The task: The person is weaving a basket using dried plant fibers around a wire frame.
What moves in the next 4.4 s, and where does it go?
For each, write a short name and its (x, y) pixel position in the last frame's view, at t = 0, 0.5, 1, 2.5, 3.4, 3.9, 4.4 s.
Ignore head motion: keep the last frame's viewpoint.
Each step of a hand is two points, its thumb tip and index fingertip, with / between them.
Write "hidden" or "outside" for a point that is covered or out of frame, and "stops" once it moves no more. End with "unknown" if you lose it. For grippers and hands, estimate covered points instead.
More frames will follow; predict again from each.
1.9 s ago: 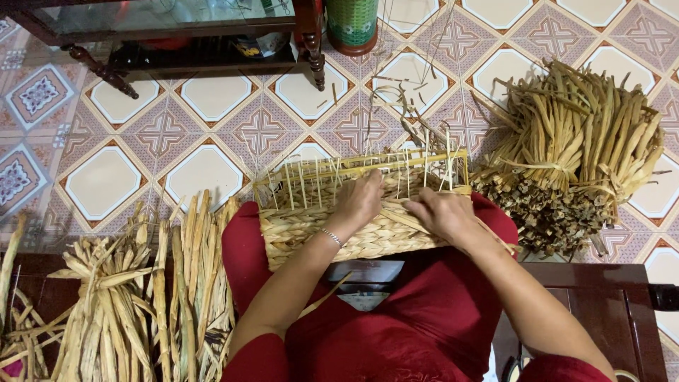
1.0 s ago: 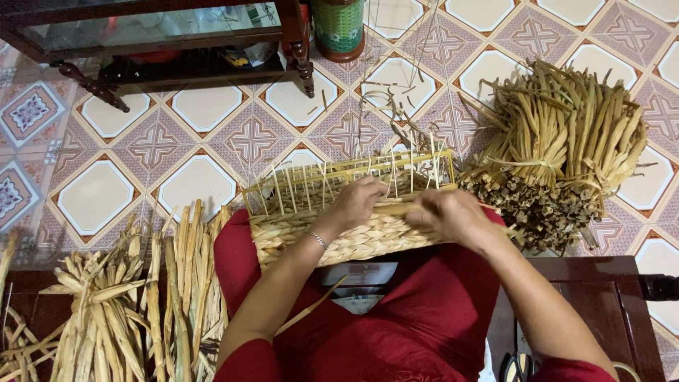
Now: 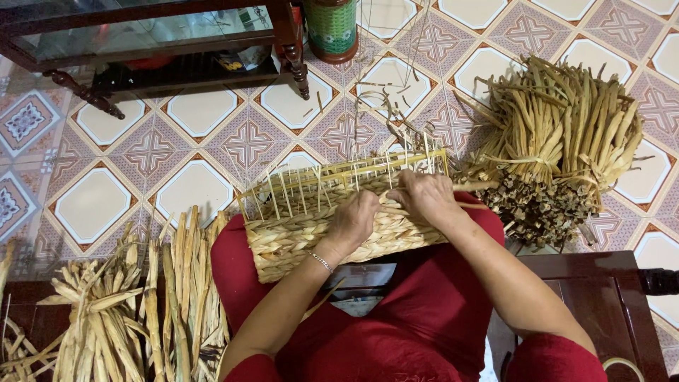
tan dried fiber strand: (451, 188) (437, 195) (426, 192) (409, 196) hidden hidden hidden
long dried fiber strand: hidden hidden hidden hidden (177, 278) (354, 227) (476, 244)
left hand: (377, 200)/(373, 203) (372, 189)/(378, 176) (379, 208)/(390, 187) (380, 185)/(377, 172) (183, 282)/(180, 281) (329, 247)/(334, 247) (373, 207)/(372, 202)
right hand: (389, 195)/(408, 189) (410, 201)/(417, 195) (407, 205)/(408, 206) (423, 202)/(443, 199) (428, 201)/(449, 205) (385, 222)/(379, 211) (635, 153)/(620, 143)

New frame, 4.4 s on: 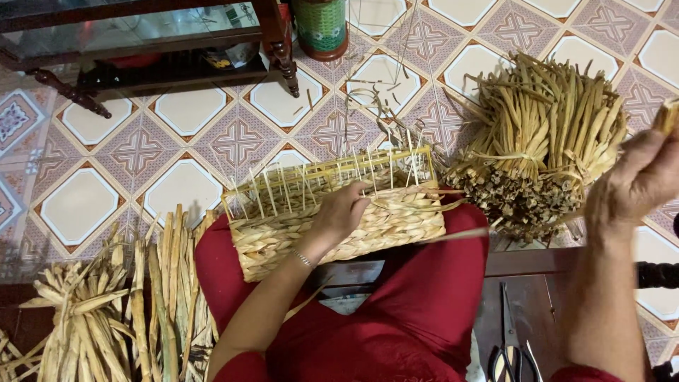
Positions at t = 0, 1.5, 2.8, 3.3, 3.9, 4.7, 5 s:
long dried fiber strand: (472, 232) (464, 178) (486, 181) (423, 203) (512, 168) (489, 161) (486, 267)
left hand: (369, 200)/(368, 195) (370, 185)/(382, 176) (392, 195)/(387, 194) (390, 173)/(390, 158) (402, 203)/(391, 199) (400, 192)/(398, 189) (397, 176)/(395, 179)
right hand: (626, 136)/(611, 127) (410, 203)/(419, 198) (402, 182)/(421, 181) (420, 188)/(429, 189) (431, 169)/(430, 164) (410, 179)/(430, 175) (417, 184)/(430, 190)

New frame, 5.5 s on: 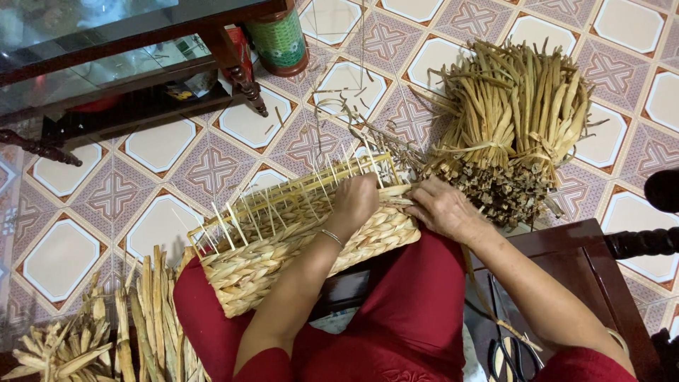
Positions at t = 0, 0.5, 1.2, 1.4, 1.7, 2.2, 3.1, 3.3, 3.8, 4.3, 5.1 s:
woven basket on yellow wire frame: (303, 233) (307, 232) (308, 232) (308, 232) (306, 233) (303, 232) (303, 237) (303, 237) (305, 234) (303, 234) (358, 206)
long dried fiber strand: (469, 265) (471, 254) (474, 238) (477, 233) (481, 225) (487, 186) (381, 151) (339, 133) (409, 187) (430, 176) (431, 159)
left hand: (364, 188)/(370, 195) (380, 202)/(384, 201) (391, 195)/(386, 192) (386, 195)/(382, 191) (383, 181)/(373, 164) (378, 182)/(391, 175) (386, 193)/(386, 186) (390, 190)/(387, 198) (389, 186)/(393, 192) (394, 177)/(391, 196) (281, 202)/(283, 219)
right hand: (406, 209)/(411, 196) (397, 185)/(392, 178) (396, 185)/(412, 180) (392, 185)/(417, 180) (422, 186)/(430, 189) (423, 201)/(431, 187) (395, 168)/(393, 162) (393, 169)/(395, 163) (409, 169)/(402, 166) (469, 164)/(461, 162) (435, 201)/(456, 165)

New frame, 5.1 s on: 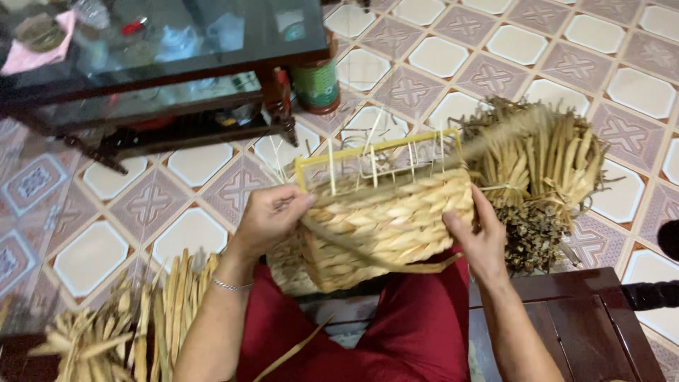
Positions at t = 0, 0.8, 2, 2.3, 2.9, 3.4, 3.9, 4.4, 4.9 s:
woven basket on yellow wire frame: (378, 212) (330, 238) (314, 248) (311, 251) (324, 245) (323, 247) (328, 244) (358, 226) (331, 249)
long dried fiber strand: (446, 173) (383, 256) (369, 249) (361, 246) (377, 226) (377, 247) hidden hidden hidden
left hand: (313, 198)/(312, 214) (262, 249)/(256, 262) (256, 262)/(247, 239) (268, 265)/(274, 248) (281, 266)/(274, 245) (275, 265)/(271, 271) (271, 252)/(268, 256) (227, 267)/(223, 265) (189, 297)/(196, 297)
right hand: (447, 216)/(466, 187) (279, 341)/(280, 292) (284, 251)/(296, 249) (272, 260)/(271, 259) (290, 251)/(294, 245) (291, 255)/(315, 256) (343, 268)/(356, 250) (427, 233)/(454, 225) (381, 259)/(392, 257)

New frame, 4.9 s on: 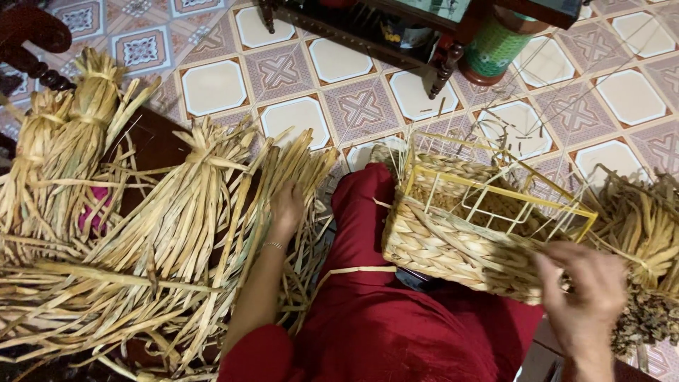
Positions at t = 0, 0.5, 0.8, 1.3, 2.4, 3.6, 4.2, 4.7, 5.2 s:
long brownish dried fiber strand: (286, 196) (441, 229) (649, 301) (585, 251) (489, 219) (482, 231) (502, 251) stops
wide pale dried fiber strand: hidden hidden hidden hidden hidden hidden hidden (286, 194) (363, 199)
left hand: (300, 186)/(302, 190) (398, 244)/(400, 239) (413, 204)/(415, 189) (415, 207)/(414, 209) (423, 197)/(437, 195) (437, 203)/(430, 207) (315, 194)/(309, 188) (298, 203)/(295, 203) (347, 214)/(350, 214)
right hand: (538, 255)/(547, 259) (465, 226)/(451, 219) outside (458, 220)/(463, 223) (473, 235)/(482, 238) (460, 215)/(478, 225) (509, 231)/(545, 235) (513, 237)/(537, 237) (496, 232)/(511, 230)

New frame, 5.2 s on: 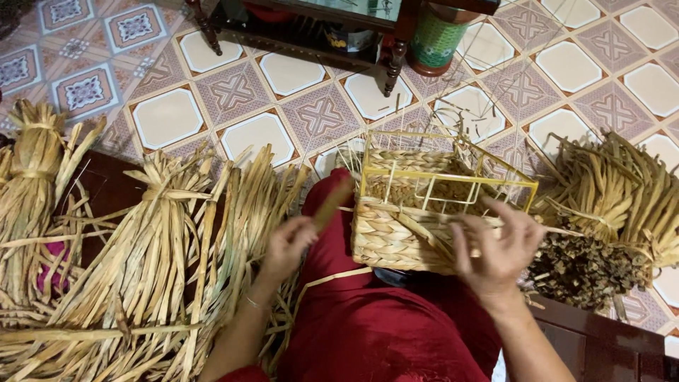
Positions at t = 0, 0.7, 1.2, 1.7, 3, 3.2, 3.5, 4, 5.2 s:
long brownish dried fiber strand: (430, 236) (430, 236) hidden hidden (542, 223) (575, 219) (507, 259) (596, 211) (512, 229)
wide pale dried fiber strand: (324, 210) (551, 272) (528, 254) (524, 244) (544, 258) (473, 255) (467, 261) (453, 247) (533, 273)
left hand: (310, 228)/(314, 227) (389, 215)/(388, 203) (385, 220)/(385, 220) (393, 214)/(386, 221) (396, 228)/(412, 214) (411, 232)/(406, 224) (421, 225)/(408, 220) (411, 220)/(409, 217) (418, 213)/(416, 214)
right hand: (449, 221)/(461, 218) outside (418, 223)/(425, 219) (403, 215)/(410, 213) (439, 216)/(436, 209) (450, 199)/(441, 193) (444, 204)/(441, 205) (435, 215)/(451, 217) (564, 288)/(573, 282)

